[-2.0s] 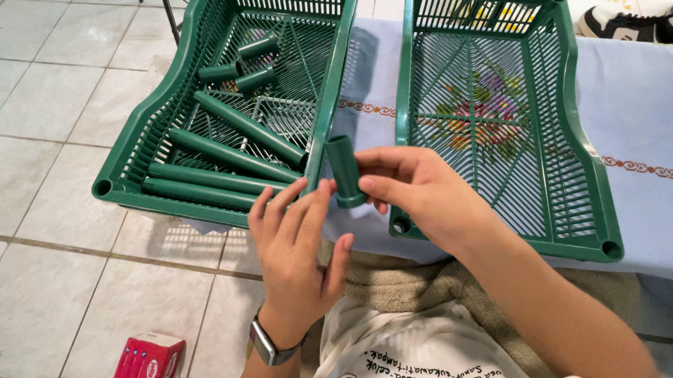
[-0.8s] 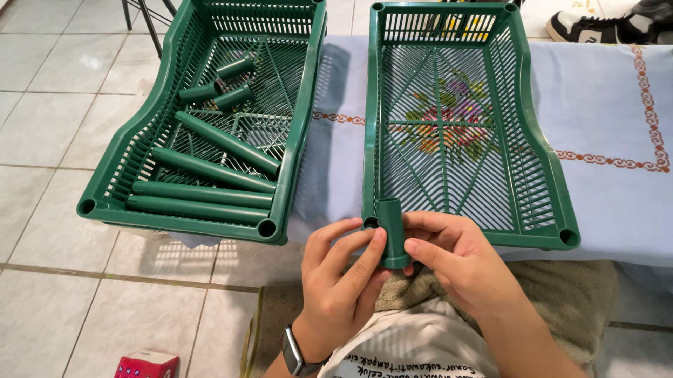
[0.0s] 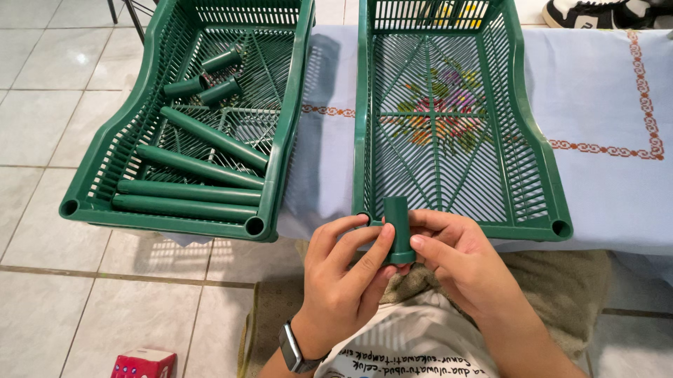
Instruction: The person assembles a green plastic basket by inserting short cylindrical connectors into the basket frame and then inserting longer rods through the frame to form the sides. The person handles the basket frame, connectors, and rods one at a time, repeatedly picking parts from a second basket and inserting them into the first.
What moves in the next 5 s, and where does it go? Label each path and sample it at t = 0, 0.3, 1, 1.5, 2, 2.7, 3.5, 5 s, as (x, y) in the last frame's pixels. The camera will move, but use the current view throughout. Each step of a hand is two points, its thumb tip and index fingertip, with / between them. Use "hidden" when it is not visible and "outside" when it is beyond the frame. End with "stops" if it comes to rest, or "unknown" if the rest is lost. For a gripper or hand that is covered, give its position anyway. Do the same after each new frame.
green plastic basket tray: (446, 111) (446, 111) (446, 111) (446, 111) (446, 111) (453, 110) (456, 95) (382, 99)
short green cylindrical connector: (397, 230) (399, 229) (409, 224) (418, 224) (441, 225) (443, 228) (485, 251) (438, 222)
left hand: (393, 267)/(392, 226) (392, 263)/(393, 223) (402, 259)/(405, 218) (415, 259)/(419, 217) (415, 248)/(418, 200) (406, 225)/(406, 221) (388, 207)/(391, 208) (380, 211)/(377, 204)
right hand: (414, 237)/(389, 222) (418, 239)/(394, 223) (425, 233)/(401, 216) (432, 234)/(410, 213) (456, 239)/(435, 213) (457, 242)/(437, 217) (504, 269)/(483, 232) (452, 233)/(457, 204)

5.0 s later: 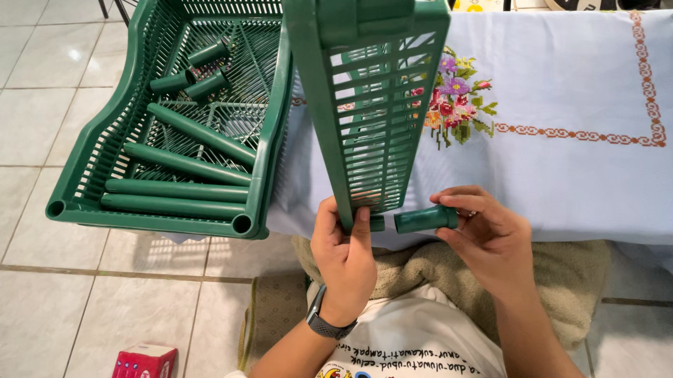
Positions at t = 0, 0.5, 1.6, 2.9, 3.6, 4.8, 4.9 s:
green plastic basket tray: (368, 94) (380, 98) (404, 96) (389, 84) (421, 84) (389, 89) (389, 89)
short green cylindrical connector: (425, 219) (415, 222) (404, 228) (387, 199) (392, 199) (383, 207) (382, 207)
left hand: (365, 210)/(361, 203) (367, 211)/(363, 199) (373, 216)/(371, 203) (362, 190)/(361, 169) (369, 195)/(365, 178) (354, 203)/(350, 188) (356, 201)/(349, 183)
right hand: (439, 231)/(443, 201) (428, 238)/(435, 209) (414, 247)/(419, 214) (396, 213)/(398, 187) (399, 216)/(409, 174) (392, 220)/(394, 193) (391, 221)/(395, 193)

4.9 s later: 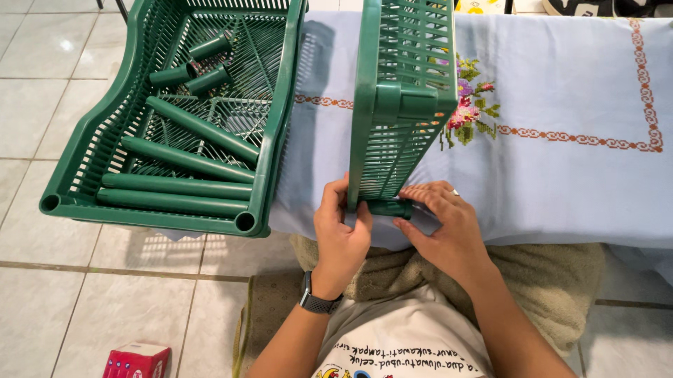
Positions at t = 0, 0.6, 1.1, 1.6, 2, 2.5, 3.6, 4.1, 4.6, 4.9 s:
green plastic basket tray: (402, 89) (422, 87) (432, 87) (441, 85) (474, 81) (491, 82) (470, 91) stops
short green cylindrical connector: (390, 208) (392, 207) (394, 207) (397, 207) (403, 206) hidden (379, 198) (375, 201) stops
left hand: (364, 202)/(358, 183) (365, 201)/(362, 183) (367, 199)/(361, 184) (370, 201)/(365, 185) (385, 200)/(387, 178) (389, 195)/(405, 172) (372, 207)/(394, 166) (373, 212)/(392, 177) (362, 232)/(374, 201) (337, 252)/(346, 220)
right hand: (398, 223)/(404, 194) (401, 221)/(411, 195) (413, 215)/(436, 168) (428, 214)/(464, 162) (462, 210)/(523, 154) (483, 229)/(499, 190) (451, 247)/(474, 195) (427, 264)/(445, 205) (395, 274)/(393, 224) (379, 265)/(365, 238)

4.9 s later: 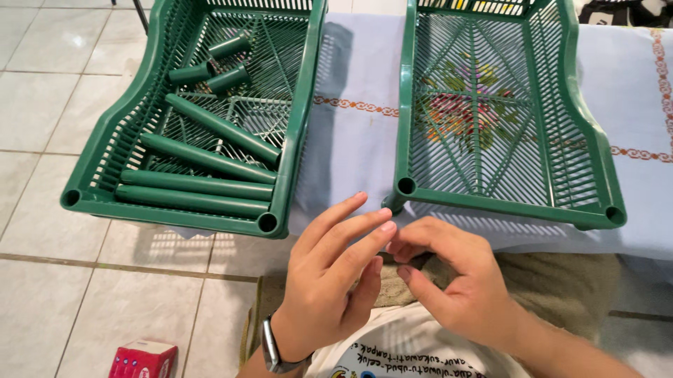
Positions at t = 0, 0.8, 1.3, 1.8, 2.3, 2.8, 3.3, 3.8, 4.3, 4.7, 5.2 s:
short green cylindrical connector: (227, 79) (227, 79) (227, 79) (227, 79) (238, 77) (258, 71) (301, 109) (371, 130) (420, 162) (451, 172) (515, 196)
left hand: (372, 257)/(386, 224) (308, 201)/(291, 147) (260, 159)/(257, 89) (233, 105)/(236, 90) (231, 102)/(229, 98) (238, 90)/(255, 67) (292, 96)/(281, 65) (353, 110)/(366, 93) (403, 148)/(420, 126) (449, 184)/(457, 135) (524, 226)/(491, 131)
right hand: (410, 270)/(396, 242) (341, 214)/(324, 165) (301, 126)/(281, 90) (273, 89)/(263, 71) (270, 85)/(260, 66) (270, 89)/(254, 51) (309, 133)/(272, 40) (381, 150)/(354, 78) (436, 188)/(417, 119) (461, 202)/(450, 133) (503, 227)/(532, 132)

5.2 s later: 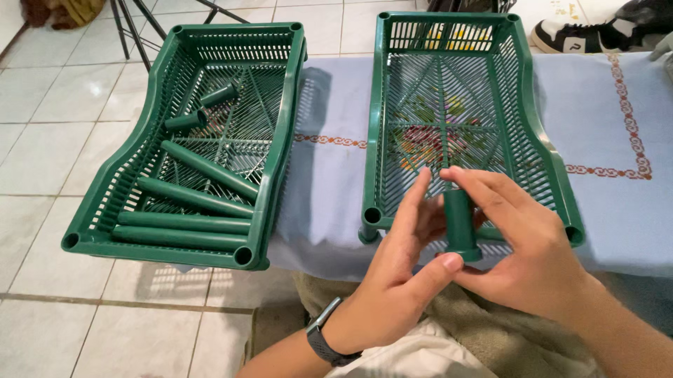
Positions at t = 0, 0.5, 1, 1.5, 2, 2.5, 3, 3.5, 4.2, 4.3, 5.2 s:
green plastic basket tray: (456, 126) (456, 126) (459, 123) (454, 113) (444, 104) (435, 100) (434, 101) (438, 103) (440, 104) (440, 104) (423, 103)
short green cylindrical connector: (368, 233) hidden hidden hidden hidden (361, 228) (361, 229) (362, 231) hidden hidden (351, 220)
short green cylindrical connector: (461, 225) (491, 226) (513, 229) (593, 259) (638, 257) (566, 206) (559, 196) (557, 199) (559, 199) (560, 198) (538, 179)
left hand: (459, 256)/(427, 166) (434, 230)/(424, 197) (430, 239)/(426, 218) (418, 223)/(408, 209) (381, 211)/(370, 201) (370, 205)/(357, 199) (372, 204)/(357, 198) (374, 207)/(362, 198) (377, 211)/(364, 196) (386, 213)/(371, 193) (500, 166)/(519, 132)
right hand: (450, 256)/(459, 168) (469, 254)/(489, 176) (488, 251)/(521, 176) (539, 259)/(628, 216) (612, 270)/outside (556, 213)/(572, 197) (547, 209)/(568, 191) (547, 212)/(566, 195) (539, 210)/(573, 197) (541, 209)/(575, 196) (546, 206)/(546, 176)

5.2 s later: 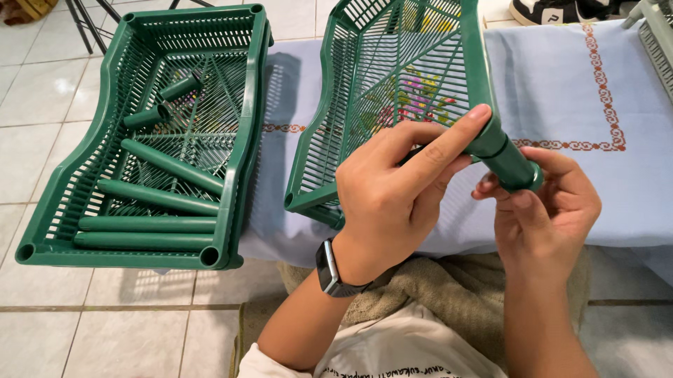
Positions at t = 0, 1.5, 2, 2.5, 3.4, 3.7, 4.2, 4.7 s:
green plastic basket tray: (400, 89) (427, 104) (429, 108) (428, 107) (429, 99) (426, 86) (420, 88) (402, 107)
short green cylindrical connector: (511, 166) (524, 221) (517, 225) (509, 229) (515, 227) (511, 224) (503, 218) (502, 224)
left hand: (467, 156)/(481, 119) (372, 224)/(381, 198) (366, 225)/(384, 202) (362, 226)/(363, 189) (362, 233)/(362, 207) (367, 237)/(371, 217) (369, 238)/(383, 213) (434, 233)/(451, 196)
right hand: (521, 193)/(522, 161) (512, 230)/(529, 214) (508, 232)/(524, 210) (513, 227)/(529, 205) (526, 216)/(540, 199) (533, 210)/(548, 189) (527, 202)/(569, 166) (531, 195)/(551, 174)

